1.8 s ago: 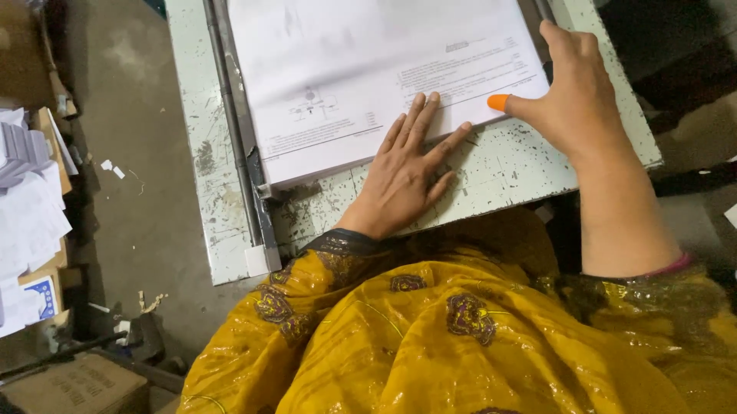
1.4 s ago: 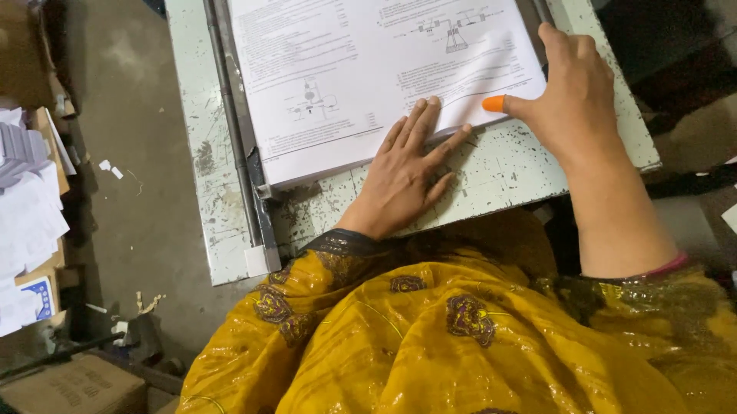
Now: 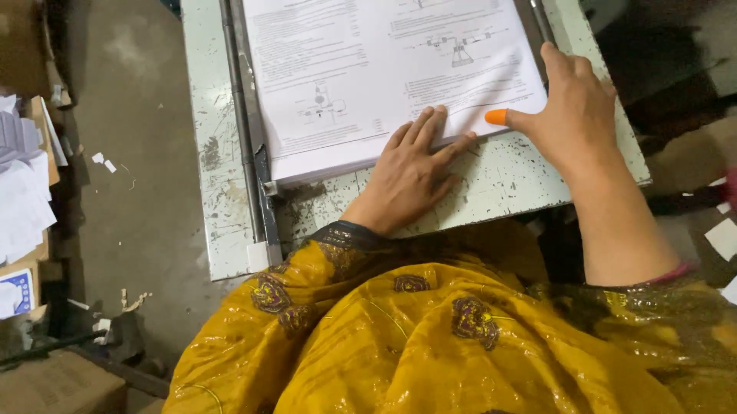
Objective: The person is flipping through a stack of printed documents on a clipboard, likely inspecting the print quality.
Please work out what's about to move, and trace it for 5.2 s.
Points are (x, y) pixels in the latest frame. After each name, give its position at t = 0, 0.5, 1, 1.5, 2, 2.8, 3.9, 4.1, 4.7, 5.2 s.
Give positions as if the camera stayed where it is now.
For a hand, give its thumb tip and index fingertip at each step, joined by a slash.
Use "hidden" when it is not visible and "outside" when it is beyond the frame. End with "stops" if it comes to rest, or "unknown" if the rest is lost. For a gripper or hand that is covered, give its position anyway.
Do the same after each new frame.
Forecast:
left hand: (457, 175)/(473, 131) (455, 165)/(472, 127) (448, 165)/(469, 129) (449, 163)/(471, 126) (453, 167)/(471, 129) (439, 164)/(454, 131) (435, 164)/(460, 132) (440, 166)/(461, 129) (445, 168)/(459, 128) (434, 177)/(467, 140)
right hand: (492, 115)/(549, 44) (498, 114)/(560, 48) (501, 115)/(560, 47) (502, 113)/(560, 48) (500, 114)/(561, 49) (495, 103)/(562, 49) (500, 112)/(563, 49) (507, 114)/(562, 49) (507, 111)/(562, 50) (501, 121)/(561, 62)

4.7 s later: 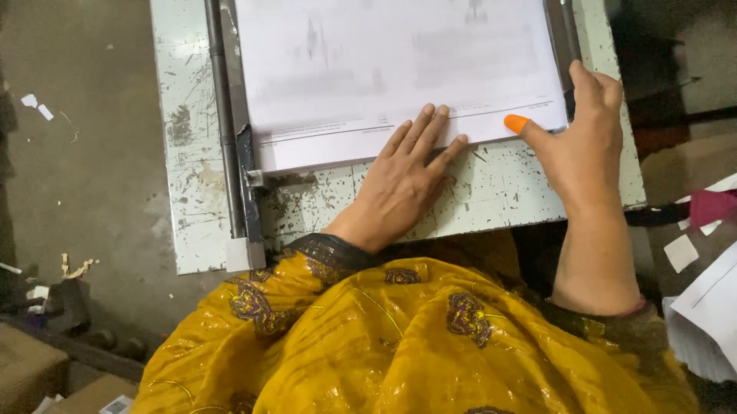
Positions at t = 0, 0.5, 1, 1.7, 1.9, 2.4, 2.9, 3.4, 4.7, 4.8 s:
stack of printed paper sheets: (401, 76) (397, 75) (407, 85) (395, 64) (392, 62) (394, 66) stops
left hand: (446, 173)/(466, 134) (432, 181)/(472, 147) (452, 203)/(468, 168) (431, 170)/(468, 138) (435, 168)/(472, 135) (440, 164)/(465, 129) (449, 167)/(461, 127) (448, 165)/(462, 128) (440, 160)/(470, 131) (450, 166)/(463, 129)
right hand: (514, 122)/(578, 66) (506, 130)/(574, 77) (510, 161)/(566, 118) (509, 127)/(570, 70) (505, 120)/(570, 65) (509, 116)/(572, 57) (507, 113)/(571, 55) (505, 114)/(574, 58) (512, 111)/(574, 58) (513, 113)/(574, 58)

